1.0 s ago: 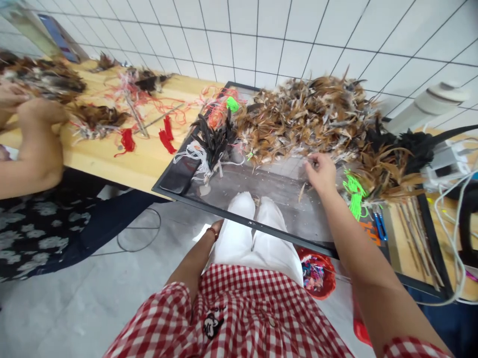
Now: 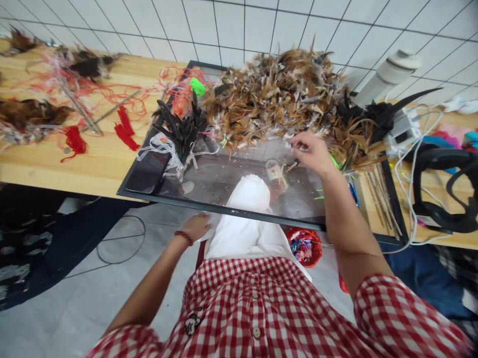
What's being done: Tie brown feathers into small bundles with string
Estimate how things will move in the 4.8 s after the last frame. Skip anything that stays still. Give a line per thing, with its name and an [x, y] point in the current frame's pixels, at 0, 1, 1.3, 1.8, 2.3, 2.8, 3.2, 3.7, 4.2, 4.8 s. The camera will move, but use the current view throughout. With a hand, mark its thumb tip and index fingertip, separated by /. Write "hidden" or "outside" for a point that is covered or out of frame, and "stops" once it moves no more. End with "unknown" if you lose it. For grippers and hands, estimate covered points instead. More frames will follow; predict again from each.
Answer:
left hand: [216, 229]/[214, 227] [268, 146]/[267, 150] [270, 143]/[269, 147] [265, 137]/[266, 142] [263, 135]/[264, 140] [274, 148]/[274, 152] [268, 142]/[271, 147] [262, 134]/[262, 135] [267, 137]/[267, 139] [268, 136]/[266, 140]
right hand: [292, 152]/[288, 145] [279, 143]/[277, 140] [293, 170]/[292, 170] [268, 127]/[270, 139] [263, 136]/[266, 140] [270, 132]/[268, 138] [273, 132]/[272, 134] [262, 142]/[264, 147] [266, 140]/[264, 141] [264, 141]/[262, 145]

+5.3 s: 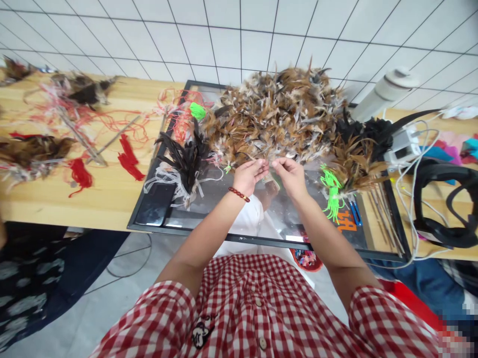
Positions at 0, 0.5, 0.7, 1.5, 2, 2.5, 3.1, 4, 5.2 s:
small bunch of brown feathers: [267, 166] [266, 168] [268, 166] [275, 175] [258, 159] [263, 162] [266, 165] stops
left hand: [266, 157]/[265, 161] [271, 161]/[268, 164] [268, 162]/[268, 166] [279, 171]/[279, 175] [257, 158]/[261, 158] [267, 159]/[267, 161] [268, 162]/[270, 164] [271, 161]/[269, 165] [274, 167]/[272, 169]
right hand: [271, 161]/[272, 166] [267, 171]/[260, 168] [270, 165]/[267, 161] [275, 160]/[276, 164] [283, 158]/[279, 158] [290, 159]/[293, 147] [285, 148]/[289, 157] [293, 161]/[287, 160] [270, 162]/[270, 160]

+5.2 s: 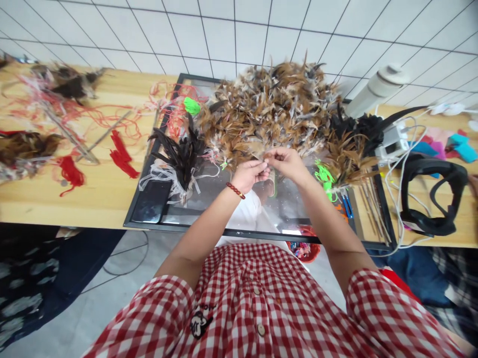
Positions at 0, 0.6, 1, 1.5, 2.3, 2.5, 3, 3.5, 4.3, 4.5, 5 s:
left hand: [270, 163]/[267, 165] [262, 158]/[263, 160] [264, 159]/[264, 161] [264, 160]/[262, 162] [264, 159]/[259, 162] [263, 159]/[258, 162] [262, 158]/[258, 161] [263, 159]/[259, 162] [264, 161]/[262, 163] [268, 163]/[267, 165] [277, 176]/[271, 177]
right hand: [265, 158]/[266, 156] [289, 173]/[285, 175] [271, 163]/[275, 163] [284, 166]/[283, 162] [284, 173]/[282, 174] [282, 172]/[282, 173] [283, 173]/[280, 173] [279, 170]/[277, 169] [269, 166]/[272, 164] [267, 160]/[271, 165] [272, 178]/[268, 173]

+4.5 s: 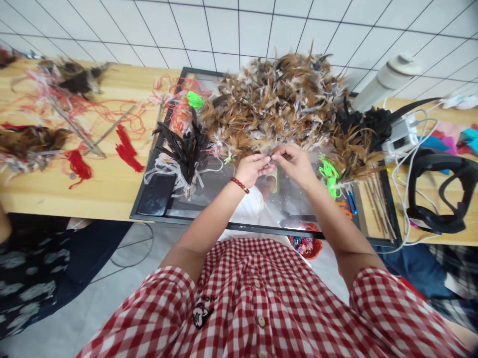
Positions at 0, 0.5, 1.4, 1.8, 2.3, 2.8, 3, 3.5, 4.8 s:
small bunch of brown feathers: [268, 159] [272, 164] [280, 155] [279, 155] [209, 163] [236, 159] [233, 157] [228, 154] [274, 161]
left hand: [272, 158]/[270, 160] [280, 170]/[274, 172] [280, 143]/[284, 145] [283, 144]/[284, 145] [207, 143]/[210, 155] [240, 156]/[241, 161] [236, 154]/[239, 158] [233, 152]/[234, 156] [284, 151]/[277, 161]
right hand: [270, 155]/[274, 159] [275, 172]/[271, 168] [283, 148]/[282, 148] [280, 153]/[275, 151] [259, 161]/[256, 163] [249, 156]/[250, 153] [269, 154]/[266, 152] [252, 153]/[251, 150] [279, 149]/[276, 150]

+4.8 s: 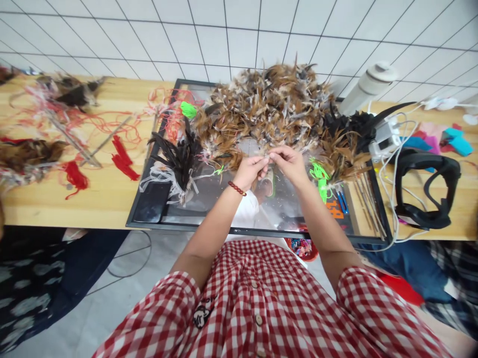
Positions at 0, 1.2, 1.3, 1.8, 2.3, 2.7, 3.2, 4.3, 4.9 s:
small bunch of brown feathers: [264, 166] [264, 171] stops
left hand: [273, 156]/[268, 166] [274, 160]/[270, 169] [277, 163]/[273, 172] [277, 164]/[272, 172] [278, 165]/[272, 174] [274, 160]/[272, 167] [273, 161]/[268, 171] [273, 158]/[267, 169] [273, 169]/[268, 178]
right hand: [268, 155]/[267, 155] [270, 164]/[267, 155] [271, 164]/[266, 159] [275, 154]/[274, 160] [269, 162]/[269, 165] [271, 162]/[262, 156] [271, 165]/[265, 155] [270, 164]/[262, 157] [270, 170]/[268, 167]

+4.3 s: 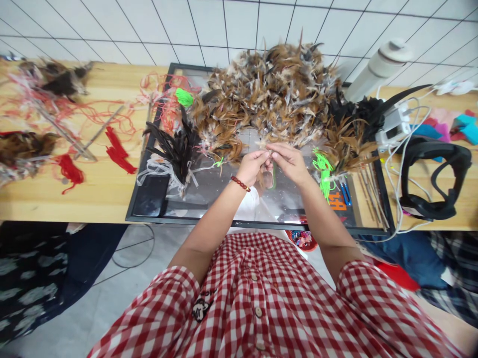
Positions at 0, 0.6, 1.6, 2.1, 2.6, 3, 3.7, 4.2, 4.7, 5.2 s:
small bunch of brown feathers: [264, 165] [267, 167] [258, 159] [261, 159] [267, 163] [250, 154] [259, 156] [266, 157] [261, 155] [249, 151]
left hand: [276, 149]/[269, 160] [275, 160]/[270, 170] [262, 144]/[260, 145] [268, 144]/[266, 151] [276, 150]/[271, 159] [252, 135]/[252, 144] [263, 144]/[261, 147] [274, 148]/[269, 161] [268, 145]/[265, 154] [252, 136]/[252, 146]
right hand: [273, 155]/[264, 148] [272, 162]/[270, 159] [259, 146]/[263, 153] [269, 146]/[267, 146] [269, 145]/[271, 149] [266, 142]/[263, 145] [263, 152]/[264, 156] [269, 149]/[267, 149] [277, 144]/[276, 148] [270, 152]/[268, 153]

